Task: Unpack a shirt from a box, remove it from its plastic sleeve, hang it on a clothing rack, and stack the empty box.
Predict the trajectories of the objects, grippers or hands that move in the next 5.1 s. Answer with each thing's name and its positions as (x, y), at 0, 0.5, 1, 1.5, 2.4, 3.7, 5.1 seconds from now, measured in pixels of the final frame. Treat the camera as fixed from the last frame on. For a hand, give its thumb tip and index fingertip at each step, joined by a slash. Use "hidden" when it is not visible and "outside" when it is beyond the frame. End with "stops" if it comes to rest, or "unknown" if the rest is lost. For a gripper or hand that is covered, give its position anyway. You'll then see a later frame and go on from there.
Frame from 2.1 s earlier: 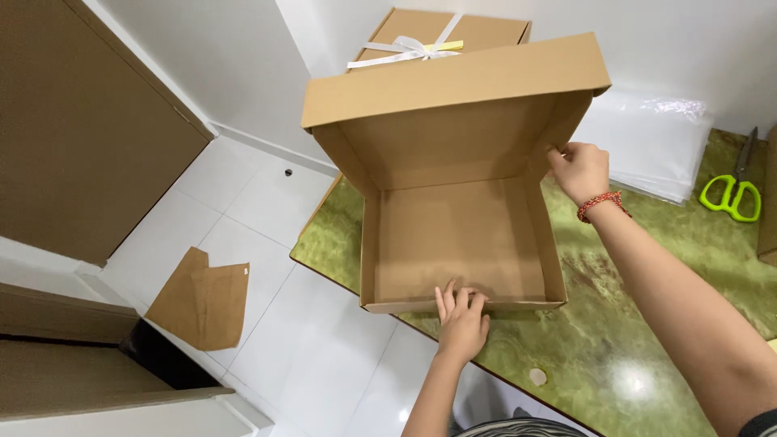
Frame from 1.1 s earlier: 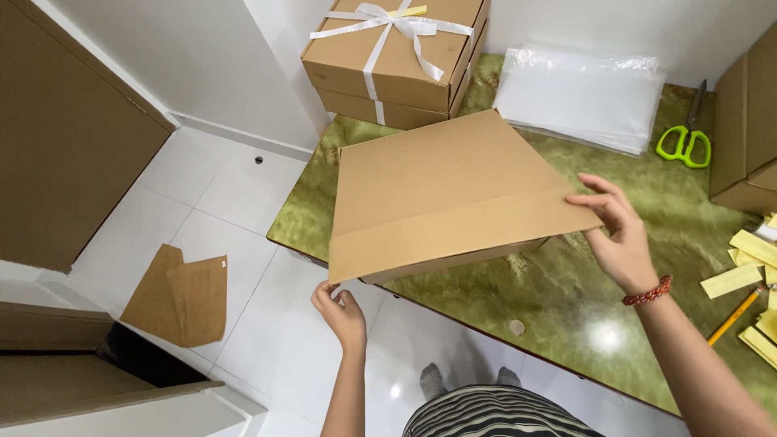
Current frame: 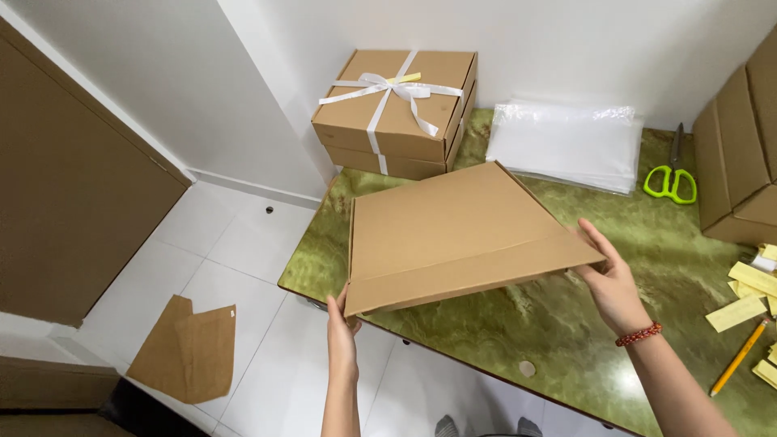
plain cardboard box: (452, 243) (553, 234) (618, 194) (622, 175) (615, 186) (622, 223) hidden
left hand: (328, 297)/(350, 280) (373, 261)/(372, 249) (458, 191)/(425, 182) (452, 152)/(449, 136) (445, 160)/(439, 148) (492, 194)/(466, 160) unknown
right hand: (571, 263)/(580, 222) (685, 235)/(694, 215) outside outside outside (755, 267)/outside unknown

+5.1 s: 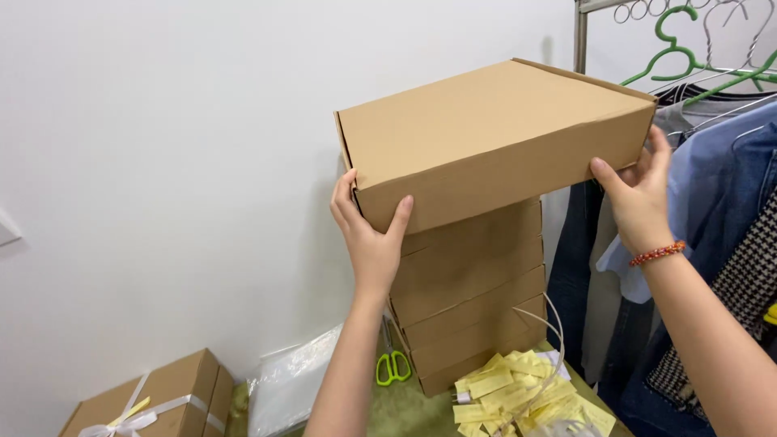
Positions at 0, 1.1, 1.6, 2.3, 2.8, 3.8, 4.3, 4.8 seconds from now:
plain cardboard box: (492, 143) (424, 129) (433, 128) (433, 128) hidden hidden hidden hidden
plain cardboard box: (467, 228) (467, 228) (442, 229) (457, 222) hidden hidden hidden hidden
left hand: (405, 202)/(353, 173) (346, 187)/(320, 182) (363, 229)/(337, 230) (399, 251)/(365, 247) outside outside outside outside
right hand: (600, 162)/(649, 125) (518, 133)/(517, 131) (504, 187)/(537, 163) (511, 202)/(537, 179) (440, 343)/(457, 300) outside outside outside

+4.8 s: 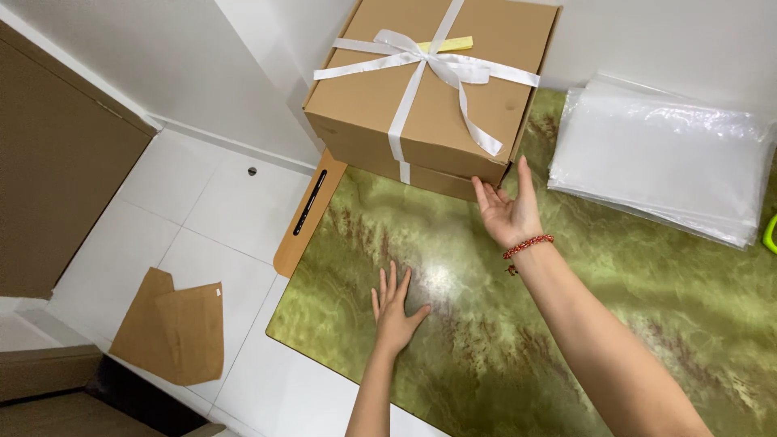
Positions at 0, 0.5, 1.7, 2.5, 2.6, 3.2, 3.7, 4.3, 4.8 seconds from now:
cardboard gift box with a smudge: (435, 79) (430, 81) (566, 350) (561, 347) (559, 346) (545, 345) (587, 364) stops
yellow paper tag: (449, 45) (449, 45) (449, 45) (542, 290) (539, 292) (592, 301) (702, 388) outside outside
left hand: (431, 307)/(410, 267) (430, 308)/(409, 268) (458, 361)/(458, 344) (456, 347)/(433, 336) (453, 345)/(431, 335) (454, 347)/(423, 324) outside outside outside
right hand: (525, 159)/(500, 190) (497, 140)/(498, 177) outside/(699, 410) (590, 312)/(605, 313) (583, 313)/(599, 313) (664, 330)/(669, 326) outside outside outside

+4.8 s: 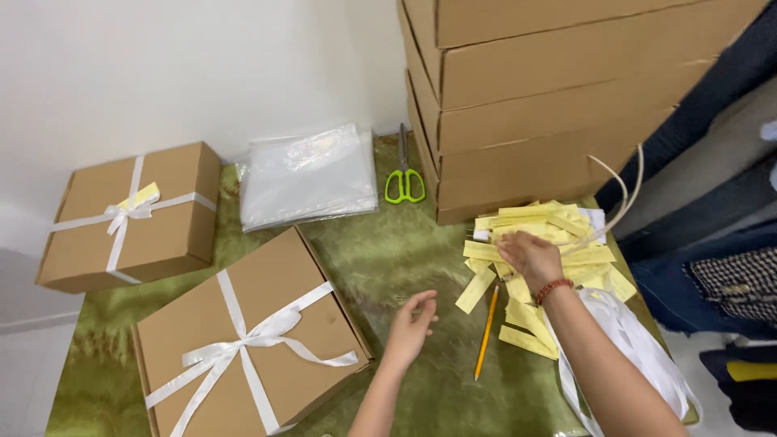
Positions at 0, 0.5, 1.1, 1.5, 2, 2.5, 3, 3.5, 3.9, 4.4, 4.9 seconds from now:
white ribbon: (242, 344) (242, 344) (250, 342) (254, 340) (252, 344) (239, 346) (247, 345) (228, 363) (182, 377) (221, 313) (322, 318)
left hand: (431, 302)/(437, 294) (257, 383)/(255, 374) (206, 388)/(204, 383) (214, 368)/(224, 364) (104, 411)/(114, 410) outside (195, 397)/(184, 378) (167, 394)/(206, 392) (68, 400)/(86, 374) outside/(4, 431) (197, 335)/(209, 322)
right hand: (510, 234)/(506, 236) (352, 316)/(345, 308) (278, 364)/(285, 350) (264, 352)/(269, 350) (295, 321)/(299, 320) (353, 265)/(346, 269) (238, 386)/(252, 369) (189, 391)/(189, 389) (128, 406)/(132, 407) (164, 336)/(168, 333) (358, 280)/(355, 276)

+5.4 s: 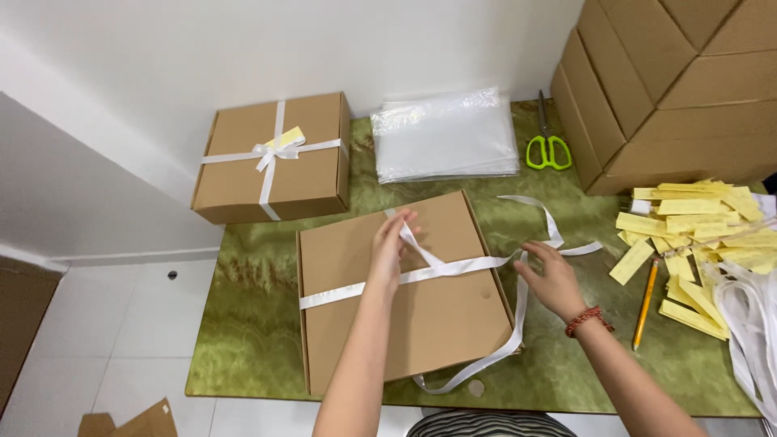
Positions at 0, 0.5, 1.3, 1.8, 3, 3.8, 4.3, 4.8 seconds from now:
cardboard gift box with a smudge: (403, 289) (403, 289) (404, 292) (422, 296) (442, 343) (460, 336) (509, 302) (450, 256)
white ribbon: (439, 265) (278, 232) (410, 280) (410, 280) (415, 302) (369, 300) (306, 348) (293, 347)
left hand: (403, 219)/(407, 209) (176, 248)/(177, 237) (319, 329)/(301, 321) (342, 362)/(337, 355) (415, 317)/(403, 316) (358, 258)/(350, 248) (217, 318)/(178, 333) (313, 325)/(294, 314)
right hand: (516, 263)/(523, 246) (440, 273)/(438, 250) (489, 277)/(506, 256) (527, 307)/(532, 302) (507, 311)/(509, 318) (529, 285)/(523, 297) (611, 280)/(588, 278) (494, 286)/(494, 280)

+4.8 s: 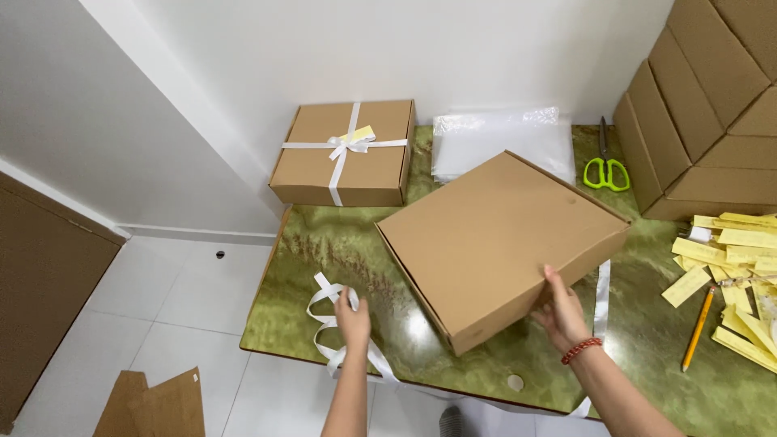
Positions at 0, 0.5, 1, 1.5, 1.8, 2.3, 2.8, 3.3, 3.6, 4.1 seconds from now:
cardboard gift box with a smudge: (500, 246) (469, 258) stops
white ribbon: (338, 318) (348, 338) (417, 400) outside outside outside outside outside outside (395, 427)
left hand: (361, 297)/(346, 285) (374, 352)/(357, 334) (385, 424)/(360, 409) outside outside outside outside outside/(382, 436) outside outside
right hand: (545, 269)/(542, 271) (519, 312)/(512, 335) (555, 378)/(560, 375) outside outside outside outside outside outside (391, 397)/(389, 414)

